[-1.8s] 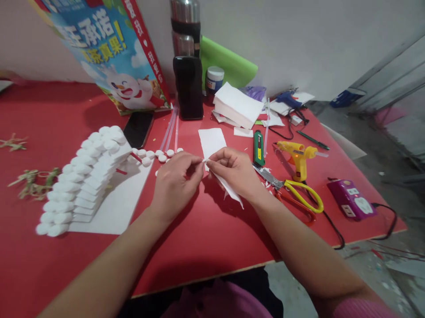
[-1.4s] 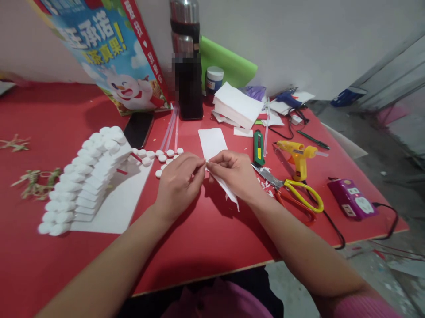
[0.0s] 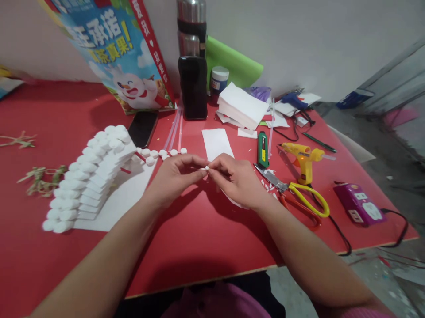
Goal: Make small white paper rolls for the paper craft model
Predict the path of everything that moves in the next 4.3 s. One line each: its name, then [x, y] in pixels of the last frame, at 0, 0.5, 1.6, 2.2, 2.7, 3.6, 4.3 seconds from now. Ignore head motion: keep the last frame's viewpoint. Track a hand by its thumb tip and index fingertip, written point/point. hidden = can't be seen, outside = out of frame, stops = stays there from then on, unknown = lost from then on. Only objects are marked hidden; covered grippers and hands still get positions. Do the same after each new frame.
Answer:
white paper strip with rolled end: [216, 181] [219, 184] [224, 189] [224, 183] [224, 185] [221, 186] [226, 187]
left hand: [211, 170]/[210, 168] [212, 171]/[208, 166] [208, 165]/[206, 164] [209, 165]/[209, 166] [208, 166]/[215, 166] [211, 167]/[209, 169] [205, 163]/[205, 165]

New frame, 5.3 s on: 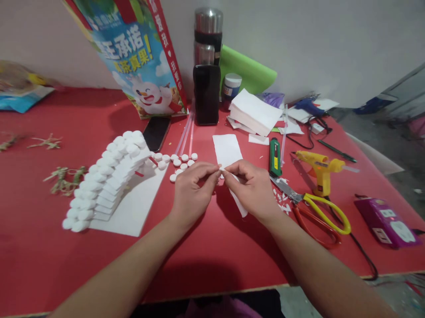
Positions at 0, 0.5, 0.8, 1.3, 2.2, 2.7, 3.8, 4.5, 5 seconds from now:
white paper strip with rolled end: [233, 193] [238, 194] [239, 193] [236, 193] [238, 191] [230, 181] [231, 179] [224, 178] [229, 178]
left hand: [219, 171]/[225, 174] [222, 174]/[228, 172] [226, 179]/[228, 175] [222, 174]/[226, 176] [220, 172]/[220, 173] [222, 173]/[217, 171] [223, 173]/[227, 175] [223, 179]/[224, 177] [223, 177]/[224, 176]

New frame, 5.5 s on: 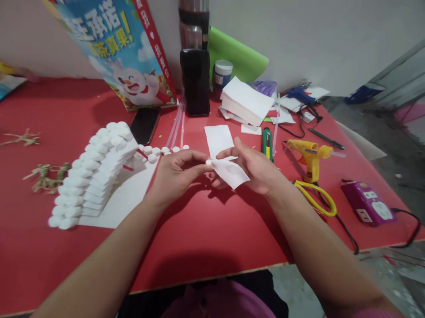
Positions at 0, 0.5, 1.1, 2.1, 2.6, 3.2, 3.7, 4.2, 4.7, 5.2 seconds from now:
white paper strip with rolled end: [228, 172] [229, 175] [214, 164] [220, 173] [214, 167] [215, 172] [219, 175] [224, 173] [220, 174] [225, 171]
left hand: [212, 166]/[210, 164] [213, 168]/[213, 166] [214, 165]/[209, 165] [217, 168]/[212, 168] [217, 167]/[209, 168] [216, 174]/[205, 170] [211, 174]/[206, 174] [216, 168]/[224, 167] [210, 164]/[218, 164] [211, 162]/[214, 161]
right hand: [227, 139]/[215, 160] [214, 154]/[211, 169] [210, 163]/[210, 167] [208, 166]/[216, 171] [214, 167]/[214, 172] [211, 169]/[215, 176] [214, 171]/[215, 176] [212, 167]/[219, 171] [211, 162]/[217, 165] [218, 153]/[210, 159]

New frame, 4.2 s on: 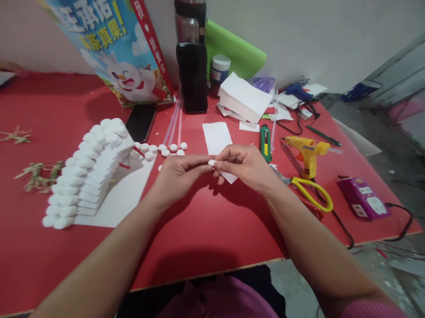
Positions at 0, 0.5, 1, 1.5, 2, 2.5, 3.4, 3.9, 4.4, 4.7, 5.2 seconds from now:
white paper strip with rolled end: [222, 170] [218, 172] [224, 168] [226, 168] [213, 163] [214, 160] stops
left hand: [214, 165]/[222, 165] [208, 162]/[216, 161] [209, 159]/[213, 159] [216, 166]/[220, 165] [215, 161]/[213, 165] [216, 162]/[211, 163] [215, 163]/[216, 160] [213, 162]/[214, 159] [213, 162]/[218, 158] [215, 161]/[217, 158] [214, 162]/[212, 159]
right hand: [210, 164]/[218, 168] [209, 160]/[215, 163] [216, 151]/[208, 157] [209, 150]/[214, 161] [210, 161]/[213, 168] [209, 163]/[213, 168] [213, 161]/[214, 168] [214, 161]/[216, 166] [214, 162]/[217, 169] [215, 164]/[215, 169] [211, 160]/[215, 165]

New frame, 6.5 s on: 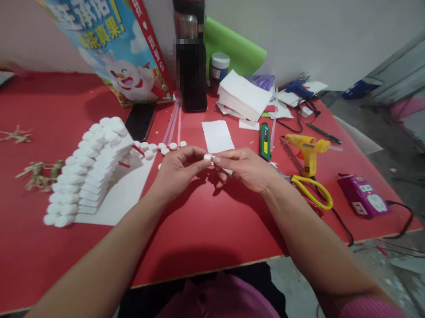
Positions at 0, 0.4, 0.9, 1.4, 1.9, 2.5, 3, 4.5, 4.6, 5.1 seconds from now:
left hand: [216, 160]/[212, 161] [214, 159]/[208, 159] [221, 173]/[203, 163] [214, 161]/[216, 157] [213, 159]/[210, 159] [217, 165]/[210, 160] [217, 163]/[210, 160] [211, 165]/[211, 164] [211, 165]/[209, 164] [212, 164]/[205, 160]
right hand: [210, 159]/[215, 169] [210, 157]/[211, 166] [212, 164]/[209, 173] [212, 158]/[211, 168] [214, 158]/[212, 165] [211, 160]/[211, 170] [211, 160]/[211, 170] [206, 167]/[212, 176] [206, 166]/[212, 176] [209, 160]/[210, 166]

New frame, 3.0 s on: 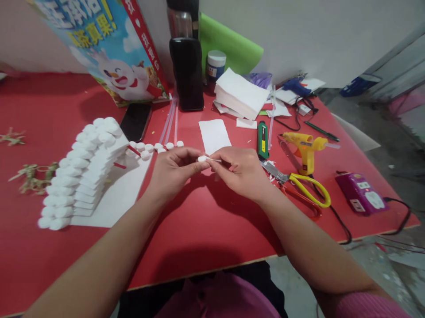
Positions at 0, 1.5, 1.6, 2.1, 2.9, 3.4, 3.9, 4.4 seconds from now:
left hand: [214, 163]/[206, 159] [208, 165]/[207, 164] [207, 164]/[206, 164] [209, 164]/[202, 160] [211, 163]/[210, 159] [207, 159]/[209, 158] [203, 157]/[210, 152] [201, 156]/[208, 153]
right hand: [207, 160]/[208, 170] [202, 167]/[209, 176] [202, 166]/[208, 176] [206, 160]/[207, 166] [207, 159]/[210, 169] [209, 159]/[210, 165] [208, 148]/[206, 157] [202, 159]/[207, 158]

